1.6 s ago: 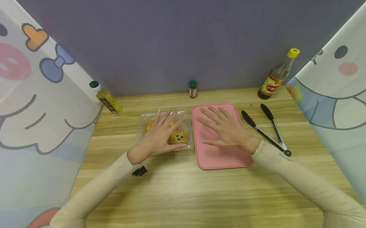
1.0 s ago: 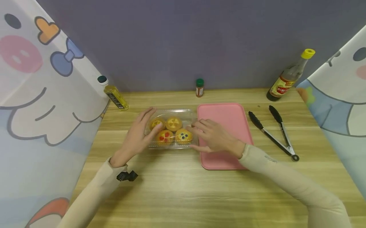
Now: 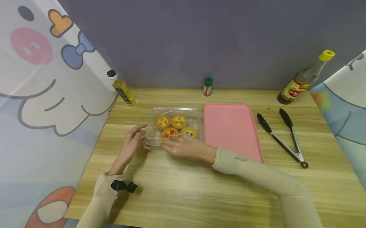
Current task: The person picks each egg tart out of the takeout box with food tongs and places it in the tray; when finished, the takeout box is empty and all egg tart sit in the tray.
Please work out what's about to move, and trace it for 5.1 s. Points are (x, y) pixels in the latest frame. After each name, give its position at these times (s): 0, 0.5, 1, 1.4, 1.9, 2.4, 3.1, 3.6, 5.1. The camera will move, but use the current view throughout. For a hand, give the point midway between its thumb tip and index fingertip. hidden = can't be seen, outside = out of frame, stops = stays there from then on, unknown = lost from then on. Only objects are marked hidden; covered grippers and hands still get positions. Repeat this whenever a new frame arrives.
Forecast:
left hand: (141, 129) (143, 138) (145, 141) stops
right hand: (164, 147) (164, 148) (163, 149) (160, 148) (158, 147) (156, 147) (156, 145) (155, 145) (161, 114)

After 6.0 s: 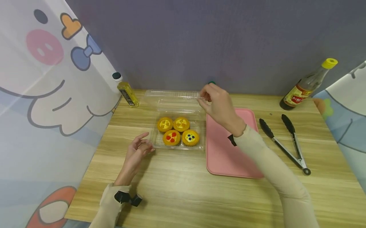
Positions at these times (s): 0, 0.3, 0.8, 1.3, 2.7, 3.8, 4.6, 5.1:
left hand: (146, 140) (146, 137) (146, 135) (146, 135) (148, 124) stops
right hand: (200, 97) (203, 96) (203, 100) (203, 101) (204, 105) (246, 120) (280, 135) (292, 143)

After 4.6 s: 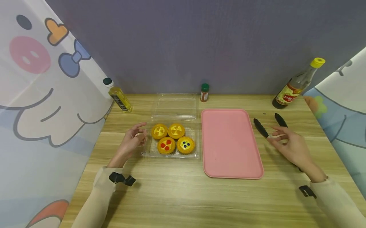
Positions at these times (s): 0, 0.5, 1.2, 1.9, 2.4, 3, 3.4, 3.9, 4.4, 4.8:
metal tongs with black tips: (280, 139) (280, 139) (282, 143) (282, 142) (283, 139) (273, 132) (262, 130) (247, 130) (232, 130) (223, 132)
right hand: (275, 134) (286, 141) (288, 140) (287, 141) (290, 139) (277, 135) (266, 133) (250, 132) (234, 132) (223, 133)

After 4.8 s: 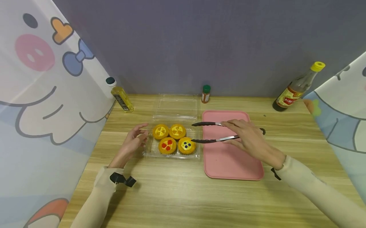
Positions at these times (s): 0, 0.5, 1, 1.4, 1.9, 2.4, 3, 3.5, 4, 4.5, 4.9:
metal tongs with black tips: (226, 131) (214, 132) (211, 133) (209, 133) (209, 133) (208, 132) (208, 133) (208, 134) (209, 134) (214, 132) (219, 129)
egg tart with blueberries: (187, 146) (187, 146) (187, 146) (187, 146) (187, 146) (187, 146) (187, 146) (186, 146) (186, 146) (187, 143) (189, 136)
right hand: (224, 134) (212, 136) (208, 138) (207, 138) (206, 137) (206, 136) (206, 137) (207, 139) (207, 140) (211, 137) (216, 133)

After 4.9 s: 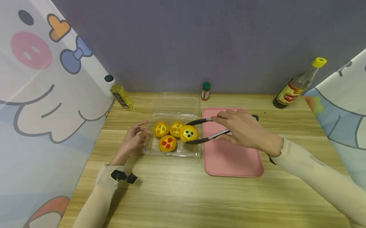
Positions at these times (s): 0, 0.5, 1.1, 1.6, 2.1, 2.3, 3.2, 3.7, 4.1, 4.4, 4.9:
metal tongs with black tips: (219, 127) (232, 121) (241, 114) (242, 113) (241, 114) (240, 114) (240, 113) (237, 113) (233, 113) (225, 117) (215, 125)
egg tart with blueberries: (189, 134) (199, 124) (210, 115) stops
right hand: (215, 131) (228, 124) (239, 116) (241, 115) (240, 117) (239, 116) (238, 114) (237, 114) (231, 116) (224, 120) (211, 129)

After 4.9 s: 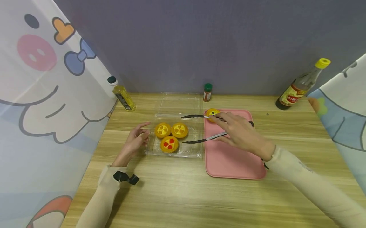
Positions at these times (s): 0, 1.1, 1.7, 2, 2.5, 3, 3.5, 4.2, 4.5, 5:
metal tongs with black tips: (216, 127) (201, 134) (196, 134) (196, 134) (199, 136) (196, 134) (195, 133) (196, 134) (198, 133) (203, 132)
right hand: (213, 130) (198, 138) (192, 137) (192, 137) (194, 140) (191, 137) (191, 137) (191, 138) (192, 137) (199, 135)

